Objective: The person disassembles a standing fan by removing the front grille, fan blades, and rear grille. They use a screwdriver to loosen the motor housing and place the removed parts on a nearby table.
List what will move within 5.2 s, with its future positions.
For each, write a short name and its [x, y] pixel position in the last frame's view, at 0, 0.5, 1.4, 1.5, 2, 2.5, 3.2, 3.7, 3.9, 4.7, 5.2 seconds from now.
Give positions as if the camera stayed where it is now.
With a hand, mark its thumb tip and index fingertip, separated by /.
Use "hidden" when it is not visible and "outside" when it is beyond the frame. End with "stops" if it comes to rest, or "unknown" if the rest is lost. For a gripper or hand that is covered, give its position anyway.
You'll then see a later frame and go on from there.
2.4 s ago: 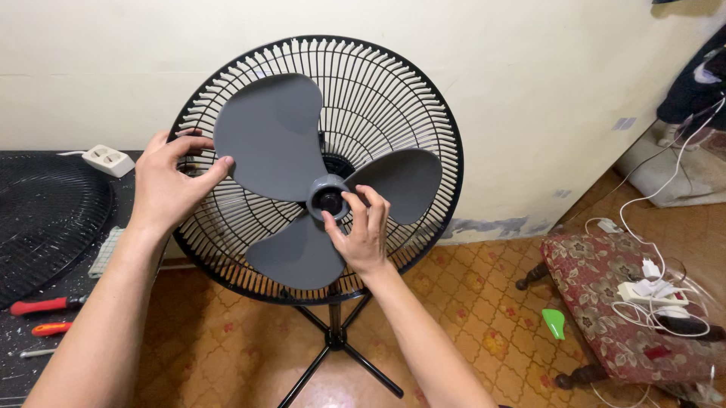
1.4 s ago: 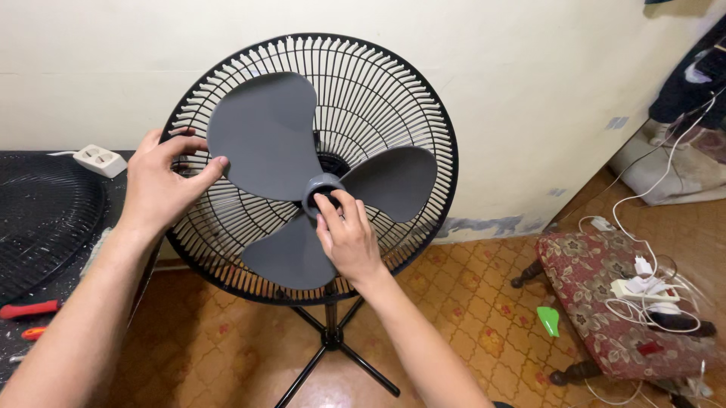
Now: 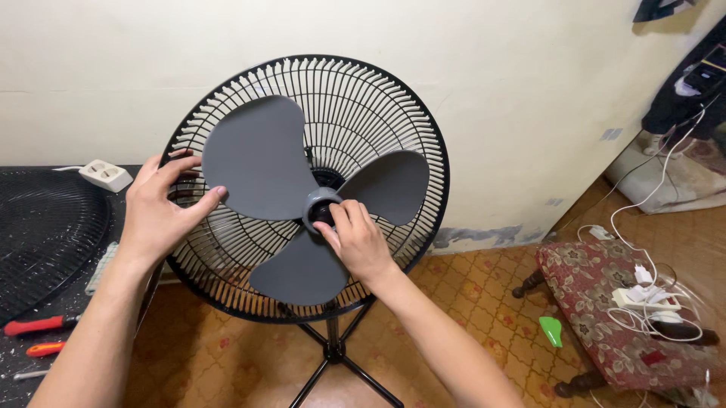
left hand: [220, 193]/[199, 159] [230, 188]/[211, 158] [229, 184]/[210, 159] [228, 185]/[210, 159] [230, 183]/[213, 160] [224, 181]/[212, 154] [225, 179]/[211, 159] stops
right hand: [316, 226]/[331, 203] [330, 228]/[328, 206] [329, 229]/[337, 203] [328, 228]/[342, 207] [335, 231]/[325, 205] [329, 235]/[311, 212] [329, 237]/[312, 215] [323, 227]/[323, 204] [328, 232]/[316, 214] [336, 232]/[316, 211] [325, 228]/[332, 204]

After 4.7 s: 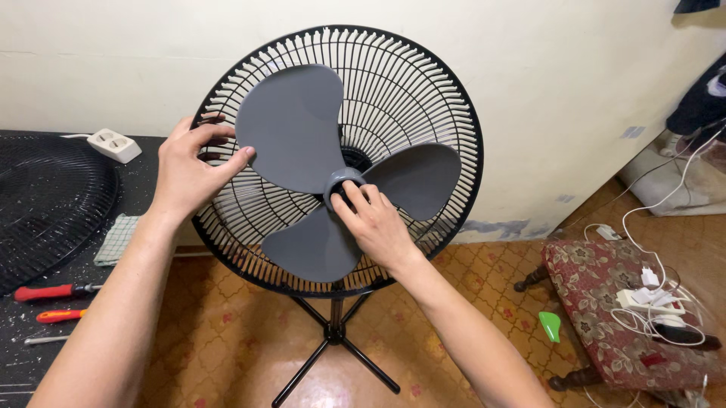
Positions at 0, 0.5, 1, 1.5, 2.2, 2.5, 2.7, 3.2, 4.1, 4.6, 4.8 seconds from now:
round black blade cap nut: [345, 193] [344, 196] [340, 194] [342, 194] [342, 196] [342, 194] [342, 194] [349, 202] [371, 252] [337, 262] [336, 255]
left hand: [248, 153]/[235, 135] [245, 152]/[232, 135] [245, 153]/[232, 136] [245, 152]/[232, 135] [246, 152]/[231, 136] [246, 153]/[231, 135] [246, 153]/[232, 136] [242, 151]/[216, 129] [368, 270]/[366, 232] [266, 208]/[364, 180] [258, 208]/[355, 169]
right hand: [354, 215]/[336, 193] [344, 211]/[352, 187] [333, 207]/[347, 186] [339, 215]/[343, 185] [340, 212]/[353, 188] [349, 216]/[332, 190] [350, 215]/[335, 188] [345, 214]/[356, 189] [391, 248]/[365, 243] [330, 281]/[344, 244] [336, 276]/[353, 241]

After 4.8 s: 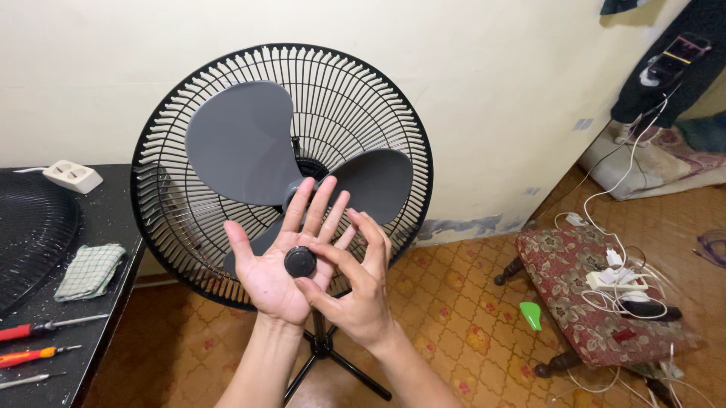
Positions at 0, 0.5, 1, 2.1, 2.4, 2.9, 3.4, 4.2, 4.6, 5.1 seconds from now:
round black blade cap nut: [299, 262] [308, 254] [298, 259] outside outside outside outside outside outside outside
left hand: [219, 222]/[312, 178] [231, 221]/[319, 174] [224, 226]/[313, 183] [45, 344]/[36, 305] outside [37, 392]/[14, 382] [73, 401]/[53, 388] outside outside outside
right hand: [302, 283]/[315, 246] [348, 275]/[342, 240] [355, 267]/[341, 248] [39, 341]/[10, 312] [42, 343]/[8, 319] [125, 318]/[102, 308] [161, 311]/[142, 305] [198, 292]/[182, 284] [199, 291]/[182, 283] [221, 267]/[205, 261]

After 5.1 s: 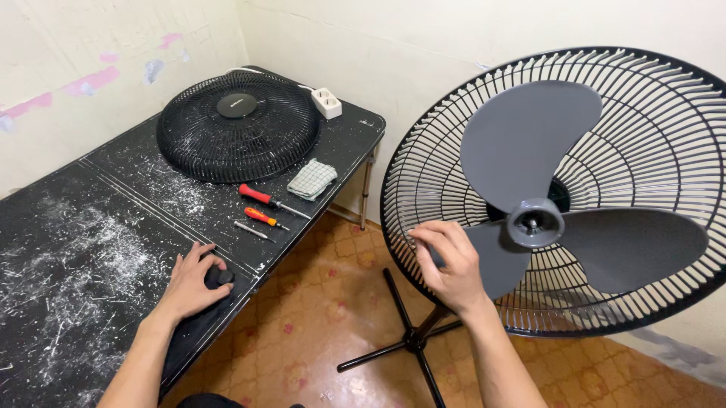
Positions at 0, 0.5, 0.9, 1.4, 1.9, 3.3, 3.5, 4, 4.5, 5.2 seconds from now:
round black blade cap nut: [216, 277] [223, 282] [233, 288] hidden hidden hidden hidden hidden hidden hidden
gray three-blade fan propeller: [534, 224] [534, 224] [534, 224] [533, 236] [529, 229] [530, 247] [526, 246] [516, 248] [567, 247] [578, 255]
left hand: [228, 288]/[220, 270] [238, 251]/[228, 227] [393, 228]/[392, 222] [510, 245]/[504, 226] [508, 234]/[513, 220] [500, 261]/[480, 251] [497, 262]/[472, 256] [472, 254]/[449, 256] [503, 243]/[503, 209] [502, 228]/[510, 220]
right hand: [420, 244]/[416, 233] [497, 252]/[495, 240] [594, 281]/[594, 270] [539, 284]/[531, 274] [528, 248]/[517, 236] [539, 263]/[522, 252] [536, 264]/[523, 252] [549, 261]/[523, 256] [593, 263]/[559, 253] [601, 271]/[563, 270]

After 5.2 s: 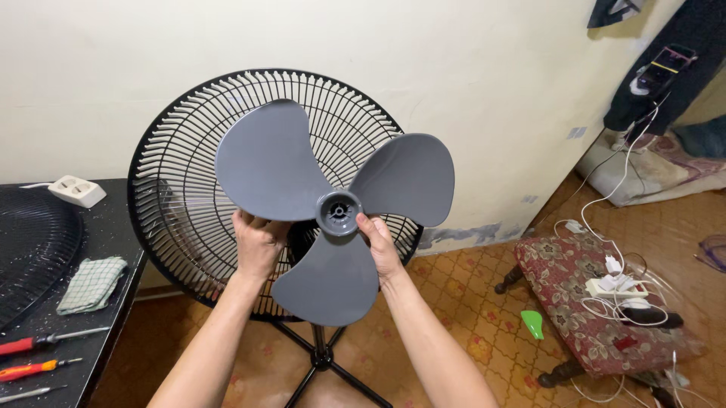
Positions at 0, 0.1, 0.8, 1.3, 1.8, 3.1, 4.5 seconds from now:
gray three-blade fan propeller: [338, 212] [339, 212] [337, 212] [293, 239] [291, 248] [282, 228] [284, 254]
left hand: [293, 221]/[293, 211] [299, 225]/[293, 212] [286, 225]/[281, 209] [278, 256]/[281, 236] [276, 266]/[280, 256] [259, 278]/[267, 224] [270, 264]/[276, 252]
right hand: [359, 213]/[342, 228] [361, 215]/[342, 227] [359, 213]/[341, 229] [323, 233]/[301, 249] [320, 243]/[300, 252] [346, 252]/[337, 248] [306, 270]/[298, 259]

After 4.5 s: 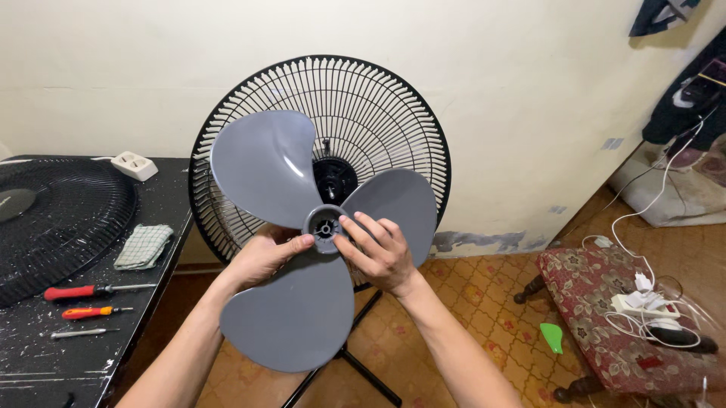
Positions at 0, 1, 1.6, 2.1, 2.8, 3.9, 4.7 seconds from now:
gray three-blade fan propeller: [327, 228] [72, 187] outside outside outside outside outside
left hand: [310, 238]/[314, 230] [46, 220]/[41, 193] outside outside outside outside [84, 303]/[88, 272]
right hand: [343, 245]/[337, 234] [221, 261]/[211, 256] [2, 337]/outside [21, 361]/[18, 354] outside outside [340, 282]/[328, 257]

